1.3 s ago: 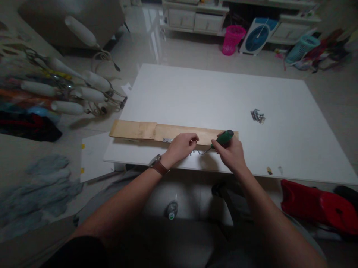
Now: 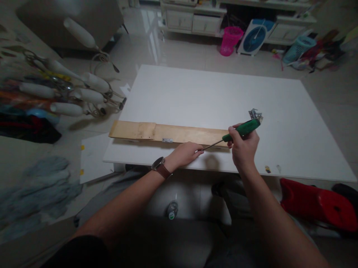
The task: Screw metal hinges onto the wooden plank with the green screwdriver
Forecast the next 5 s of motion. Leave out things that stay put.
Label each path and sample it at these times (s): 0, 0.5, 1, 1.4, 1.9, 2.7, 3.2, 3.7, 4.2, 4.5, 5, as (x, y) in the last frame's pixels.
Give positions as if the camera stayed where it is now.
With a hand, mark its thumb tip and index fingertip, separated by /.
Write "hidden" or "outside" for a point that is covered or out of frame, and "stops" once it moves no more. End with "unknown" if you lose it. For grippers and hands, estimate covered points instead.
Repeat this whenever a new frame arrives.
green screwdriver: (236, 133) (237, 133) (238, 130) (230, 128) (198, 110) (171, 112) (163, 110) (158, 113) (161, 114) stops
small metal screw: (202, 150) (201, 150) (203, 147) (204, 144) (184, 130) (151, 141) hidden hidden hidden hidden hidden
left hand: (203, 153)/(202, 155) (203, 151)/(202, 154) (204, 151)/(203, 152) (206, 146)/(206, 145) (188, 130)/(188, 132) (158, 114)/(160, 114) (160, 113)/(160, 108) (169, 115)/(157, 107) (166, 117)/(159, 109) (169, 119)/(161, 107) (165, 121)/(159, 111)
right hand: (228, 126)/(233, 129) (229, 126)/(234, 128) (229, 127)/(236, 124) (220, 125)/(227, 123) (187, 117)/(193, 106) (165, 119)/(173, 106) (158, 122)/(162, 109) (157, 127)/(156, 113) (161, 129)/(159, 115) (160, 130)/(159, 117) (160, 131)/(159, 121)

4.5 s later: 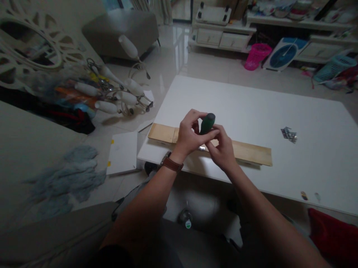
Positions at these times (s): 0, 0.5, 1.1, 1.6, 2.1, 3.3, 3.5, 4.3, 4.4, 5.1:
left hand: (216, 130)/(209, 118) (212, 132)/(209, 122) (211, 132)/(208, 121) (209, 134)/(209, 122) (216, 132)/(208, 121) (213, 133)/(208, 121) (208, 133)/(207, 122) (215, 133)/(206, 125) (213, 132)/(206, 125) (213, 134)/(210, 124)
right hand: (204, 138)/(205, 127) (203, 140)/(204, 130) (203, 143)/(203, 132) (200, 143)/(202, 138) stops

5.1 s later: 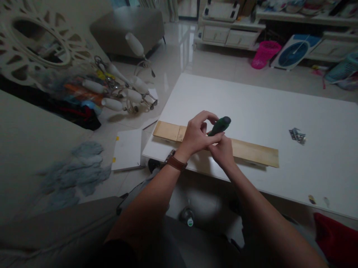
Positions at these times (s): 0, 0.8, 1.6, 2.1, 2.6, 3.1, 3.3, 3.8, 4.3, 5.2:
green screwdriver: (219, 127) (218, 127) (211, 129) (213, 126) (216, 131) (211, 127) (214, 130) (213, 126) stops
left hand: (220, 133)/(218, 123) (224, 133)/(217, 121) (222, 134)/(217, 116) (220, 130)/(217, 115) (225, 136)/(219, 120) (218, 131)/(218, 117) (223, 134)/(218, 119) (213, 130)/(214, 117) (219, 130)/(214, 118) (217, 132)/(219, 116)

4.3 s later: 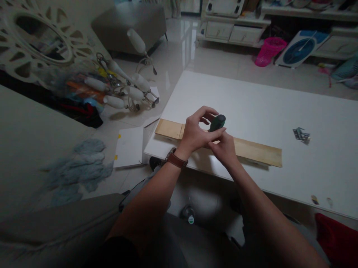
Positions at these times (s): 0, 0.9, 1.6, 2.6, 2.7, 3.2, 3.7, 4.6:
left hand: (223, 128)/(217, 116) (221, 130)/(223, 114) (223, 130)/(219, 115) (221, 131)/(219, 116) (220, 131)/(219, 116) (216, 134)/(224, 118) (221, 132)/(221, 118) (216, 131)/(224, 118)
right hand: (207, 139)/(209, 136) (207, 139)/(208, 134) (209, 139)/(209, 137) (207, 139)/(208, 134) (207, 139)/(207, 134) (207, 141)/(207, 135) (208, 139)/(209, 137) (210, 134)/(212, 125)

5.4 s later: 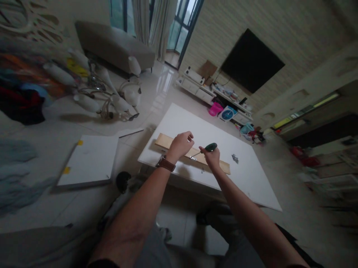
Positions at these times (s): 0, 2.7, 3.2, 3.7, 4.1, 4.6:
green screwdriver: (206, 150) (202, 145) (208, 149) (211, 152) stops
left hand: (191, 141)/(193, 140) (199, 149)/(202, 142) (204, 153)/(209, 148) (205, 154)/(211, 152) stops

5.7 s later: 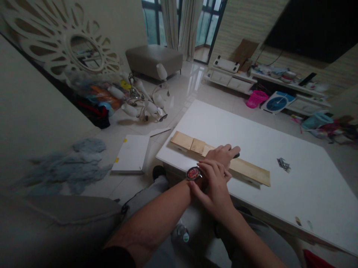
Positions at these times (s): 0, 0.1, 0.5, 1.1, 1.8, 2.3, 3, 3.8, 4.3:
green screwdriver: (237, 156) (237, 156) (239, 157) (240, 158) (241, 158) (242, 159) stops
left hand: (228, 156)/(235, 155) (229, 157)/(236, 156) (230, 157)/(237, 157) (230, 158)/(238, 157) (230, 159)/(238, 158) (231, 161)/(239, 158) (232, 165)/(241, 159) stops

